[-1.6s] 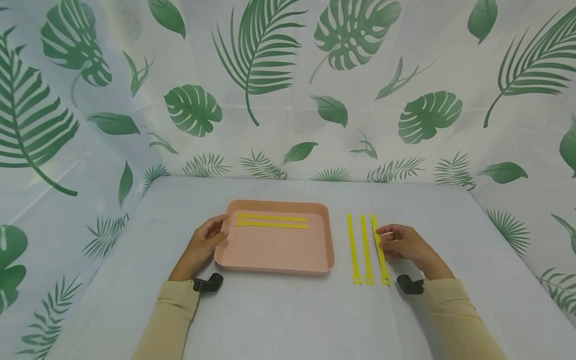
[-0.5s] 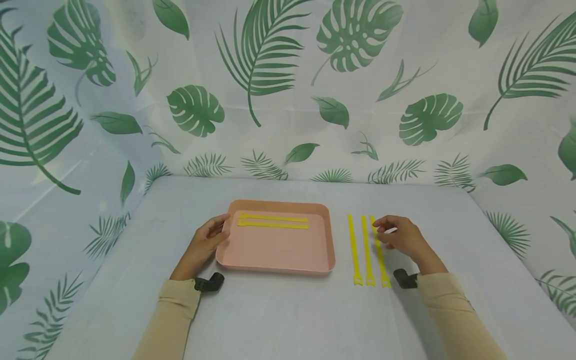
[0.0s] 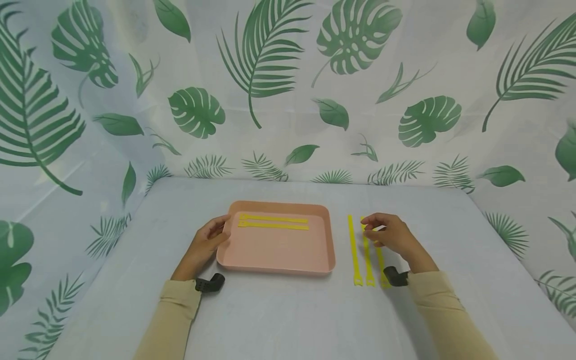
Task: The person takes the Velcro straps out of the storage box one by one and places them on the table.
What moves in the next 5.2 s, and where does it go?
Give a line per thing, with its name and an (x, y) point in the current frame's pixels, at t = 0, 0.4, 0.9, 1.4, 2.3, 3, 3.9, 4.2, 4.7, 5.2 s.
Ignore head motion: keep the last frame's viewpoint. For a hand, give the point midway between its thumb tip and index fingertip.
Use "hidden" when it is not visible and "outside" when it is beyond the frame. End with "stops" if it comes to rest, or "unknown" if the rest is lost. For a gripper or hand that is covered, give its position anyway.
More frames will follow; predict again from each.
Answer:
right hand: (371, 229) (360, 224) (348, 218) (338, 214) (315, 213) (299, 216) (289, 224) stops

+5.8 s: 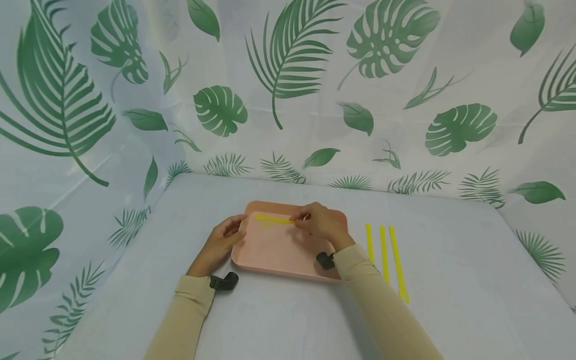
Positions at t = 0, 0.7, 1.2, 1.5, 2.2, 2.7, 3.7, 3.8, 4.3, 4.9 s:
yellow Velcro strap: (290, 221) (291, 219) (293, 215) (296, 215) (316, 216) (330, 218) (363, 224) (365, 224) (382, 229) (398, 239)
right hand: (304, 223) (301, 214) (302, 212) (305, 215) (325, 214) (339, 215) (372, 222) (374, 223) (391, 226) (408, 235)

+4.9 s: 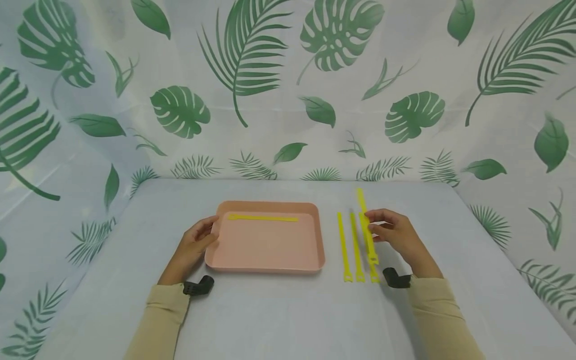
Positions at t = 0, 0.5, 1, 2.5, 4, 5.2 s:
yellow Velcro strap: (365, 225) (377, 236) (379, 246) (371, 244) stops
right hand: (374, 221) (384, 232) (386, 239) (368, 229) (320, 212) (285, 208)

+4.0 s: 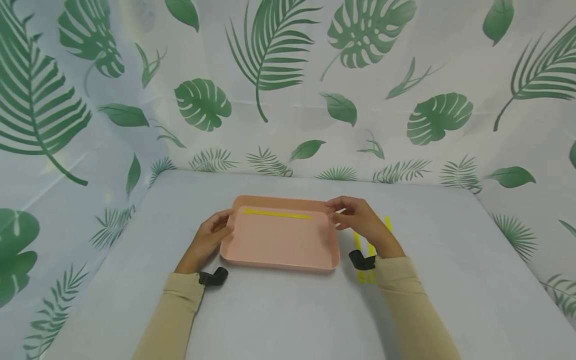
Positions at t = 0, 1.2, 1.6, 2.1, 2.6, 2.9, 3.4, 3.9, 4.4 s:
yellow Velcro strap: (277, 214) (277, 214) (277, 214) (276, 214) (279, 217) (279, 214) (285, 206) (291, 204) (299, 207)
right hand: (337, 212) (300, 206) (293, 207) (292, 213) (295, 216) (295, 213) (298, 205) (302, 202) (307, 203)

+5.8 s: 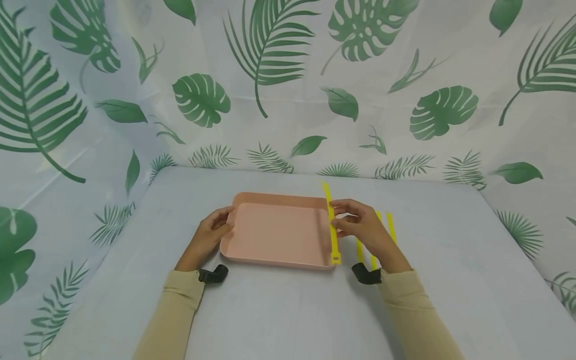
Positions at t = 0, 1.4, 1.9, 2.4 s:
yellow Velcro strap: (332, 221) (372, 233) (385, 237) (399, 241)
right hand: (341, 214) (379, 223) (393, 226) (406, 229)

